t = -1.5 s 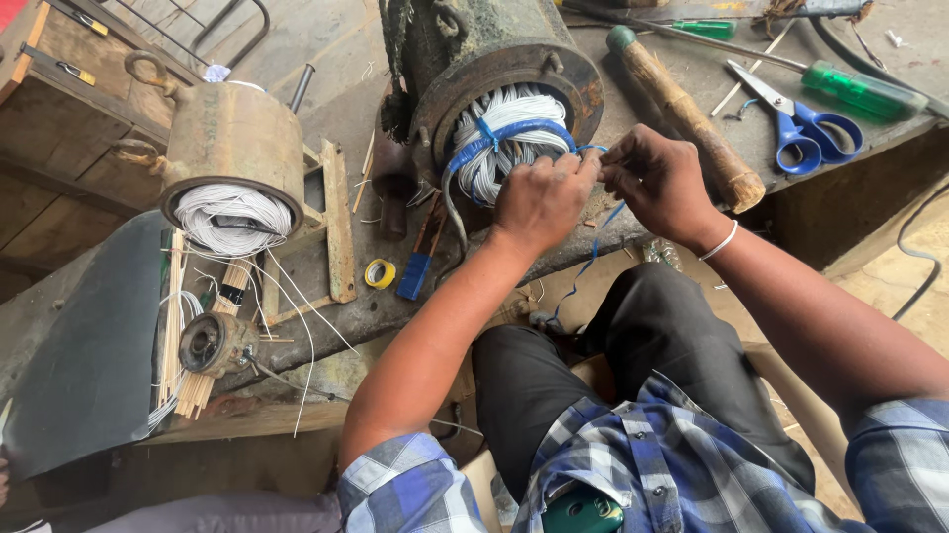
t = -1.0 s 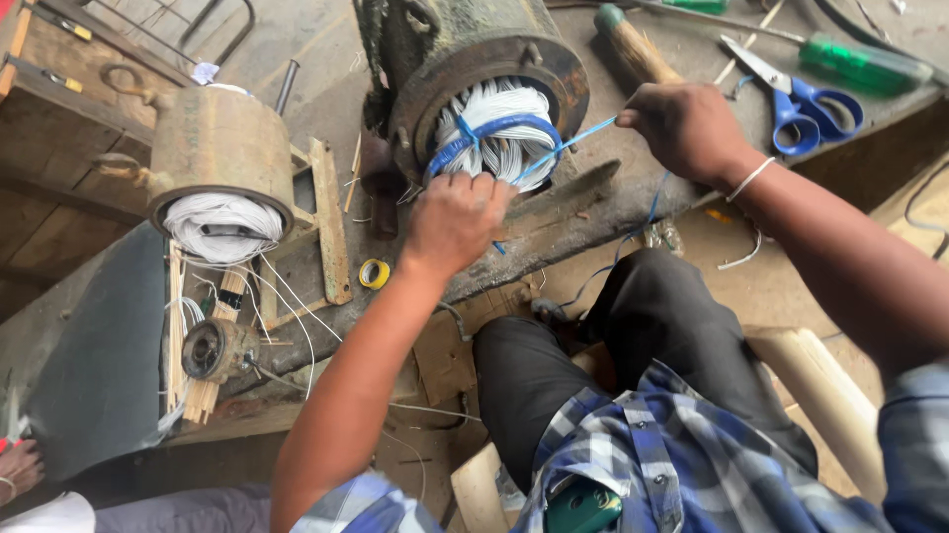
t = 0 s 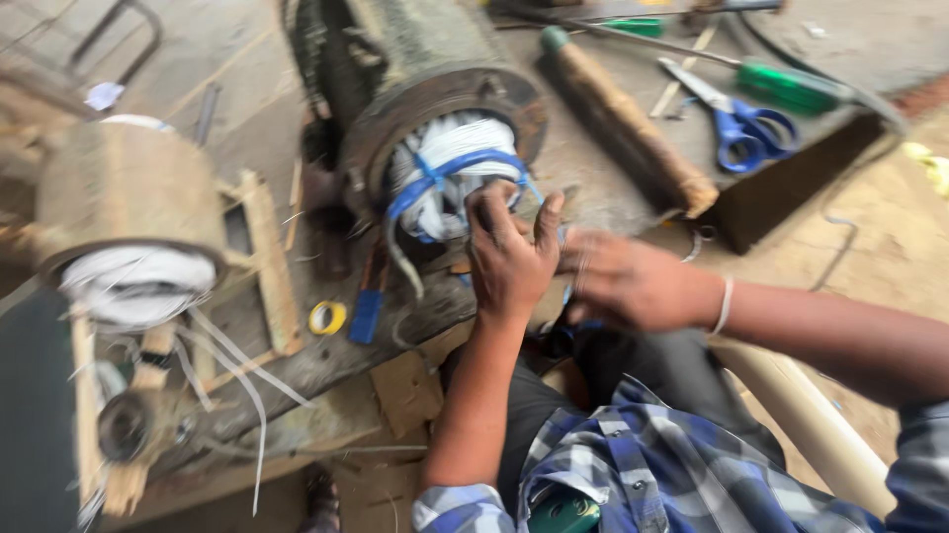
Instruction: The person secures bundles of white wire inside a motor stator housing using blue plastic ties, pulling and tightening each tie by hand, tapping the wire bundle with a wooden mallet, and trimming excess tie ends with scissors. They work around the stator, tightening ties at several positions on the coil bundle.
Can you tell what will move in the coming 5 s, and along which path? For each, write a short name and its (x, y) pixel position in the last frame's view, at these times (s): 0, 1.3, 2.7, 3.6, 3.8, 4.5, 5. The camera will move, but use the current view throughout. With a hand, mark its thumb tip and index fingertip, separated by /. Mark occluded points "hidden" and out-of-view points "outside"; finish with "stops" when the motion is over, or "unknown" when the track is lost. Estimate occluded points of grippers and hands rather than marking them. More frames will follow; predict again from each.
blue-handled scissors: (734, 118) (749, 146) (726, 118) (726, 105) stops
long blue plastic tie strip: (560, 244) (586, 206) (569, 236) (580, 277) (584, 272) stops
left hand: (554, 202)/(513, 195) (519, 194)/(546, 177) (569, 238)/(584, 239) (561, 285)/(557, 267) (501, 232)/(499, 199) (494, 142)/(495, 93) (525, 136)/(528, 102)
right hand: (585, 309)/(584, 293) (810, 202)/(747, 177) (778, 142)/(737, 147) (593, 291)/(592, 292) (599, 282)/(604, 289) (603, 281)/(608, 280) (607, 277)/(607, 274)

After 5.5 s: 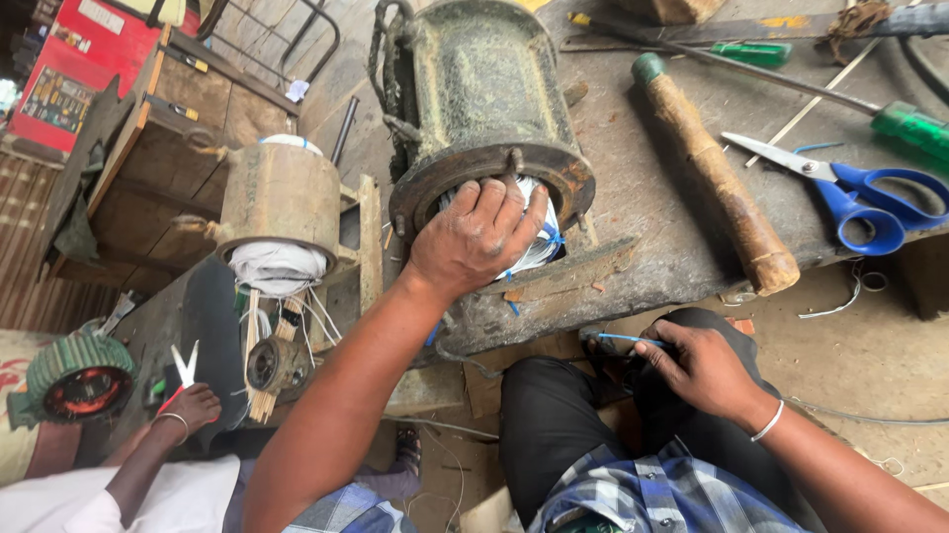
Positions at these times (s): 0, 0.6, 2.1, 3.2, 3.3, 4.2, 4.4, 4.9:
long blue plastic tie strip: (626, 339) (641, 330) (640, 328) (640, 334) (639, 335) (637, 331) (641, 315) (587, 278)
left hand: (518, 220)/(533, 183) (491, 206)/(486, 173) (480, 224)/(495, 225) (428, 258)/(496, 207) (430, 265)/(482, 213) (452, 242)/(486, 199) (453, 236)/(490, 192) (477, 245)/(491, 232)
right hand: (640, 350)/(654, 351) (639, 351)/(651, 338) (645, 351)/(653, 338) (639, 357)/(656, 346) (639, 360)/(656, 350) (643, 357)/(654, 338) (647, 342)/(644, 333) (572, 295)/(575, 285)

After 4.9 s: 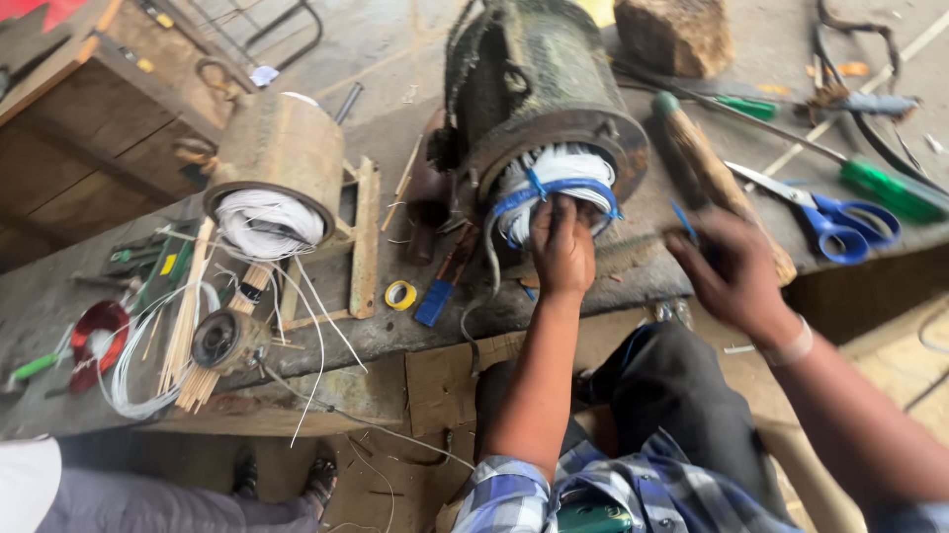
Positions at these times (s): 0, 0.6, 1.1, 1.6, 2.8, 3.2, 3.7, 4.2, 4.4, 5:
long blue plastic tie strip: (685, 225) (664, 262) (657, 234) (659, 248) (657, 226) (648, 237) (639, 254) (662, 262) (660, 239) hidden
left hand: (563, 201)/(574, 193) (565, 195)/(571, 188) (552, 197)/(572, 187) (554, 197)/(566, 207) (571, 187)/(568, 210) (573, 194)/(575, 193) (576, 196)/(580, 194) (602, 183)/(595, 185) (603, 175)/(598, 189) (606, 181)/(608, 185)
right hand: (669, 240)/(670, 232) (628, 195)/(622, 174) (624, 193)/(628, 179) (623, 191)/(628, 171) (614, 173)/(619, 167) (607, 179)/(621, 158) (597, 180)/(613, 165) (644, 162)/(640, 152) (644, 135)/(636, 121) unknown

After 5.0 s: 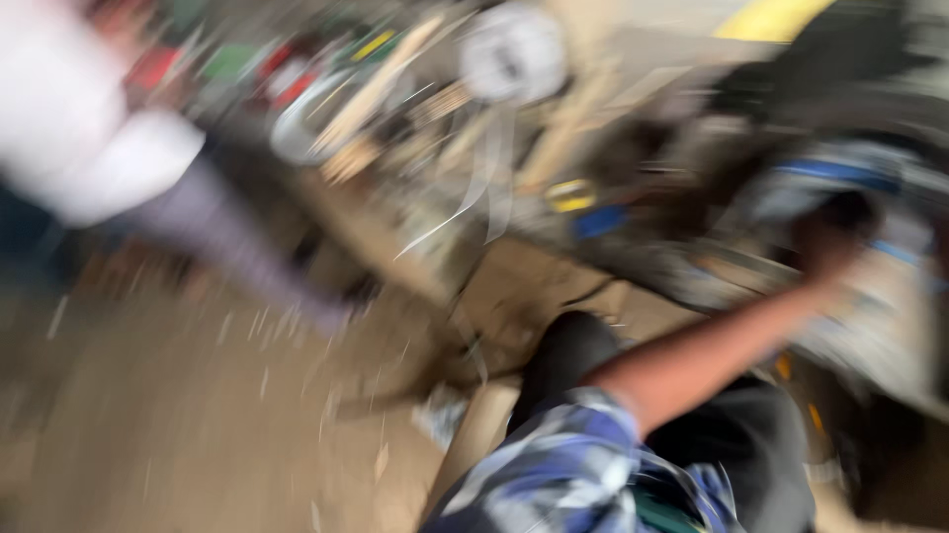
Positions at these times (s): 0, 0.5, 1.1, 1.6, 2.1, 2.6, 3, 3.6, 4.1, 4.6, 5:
long blue plastic tie strip: hidden hidden (940, 349) outside (876, 199) (865, 202) (878, 227) (857, 243) (823, 279) (793, 299) (827, 270)

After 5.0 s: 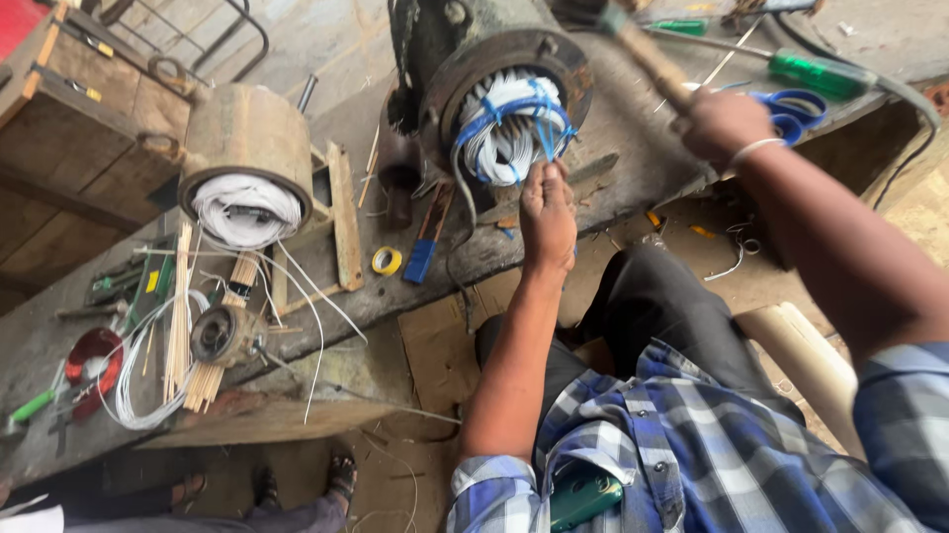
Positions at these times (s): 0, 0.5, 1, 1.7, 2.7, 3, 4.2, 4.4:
wooden mallet with green tip: (652, 67) (713, 97) (765, 95) (688, 92) (683, 170) (631, 119) (717, 145) (692, 150)
long blue plastic tie strip: (546, 145) (537, 119) (531, 131) (572, 98) (580, 180) (575, 184) (579, 189) (587, 189)
left hand: (553, 166)/(572, 175) (524, 137)/(548, 137) (525, 140)/(539, 130) (572, 117)/(578, 121) (536, 143)/(549, 156) (534, 147)/(546, 161) (531, 151)/(543, 164) (543, 148)/(555, 159)
right hand: (680, 124)/(704, 117) (754, 198)/(768, 159) (763, 191)/(771, 159) (719, 199)/(718, 164) (720, 209)/(732, 213) (733, 170)/(743, 138) (687, 243)/(683, 222) (689, 253)/(691, 212)

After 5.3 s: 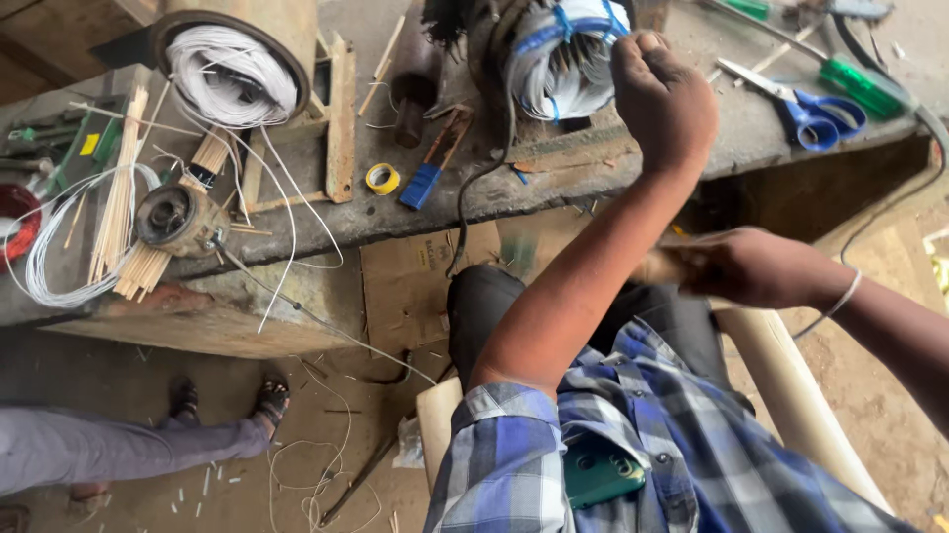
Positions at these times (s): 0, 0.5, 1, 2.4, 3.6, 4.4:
wooden mallet with green tip: (652, 266) (707, 176) (693, 215) (709, 64) (773, 47) (773, 47)
long blue plastic tie strip: (617, 33) (612, 25) (615, 21) (611, 36) (627, 27) (607, 56)
left hand: (647, 39)/(657, 43) (645, 34)/(661, 46) (650, 21)/(670, 41) (640, 69)/(645, 67) outside (634, 121)/(635, 110)
right hand: (699, 252)/(691, 219) (701, 231)/(696, 202) (733, 264)/(720, 197) (670, 48)/(678, 43) (713, 9)/(687, 30) (627, 51)/(608, 55)

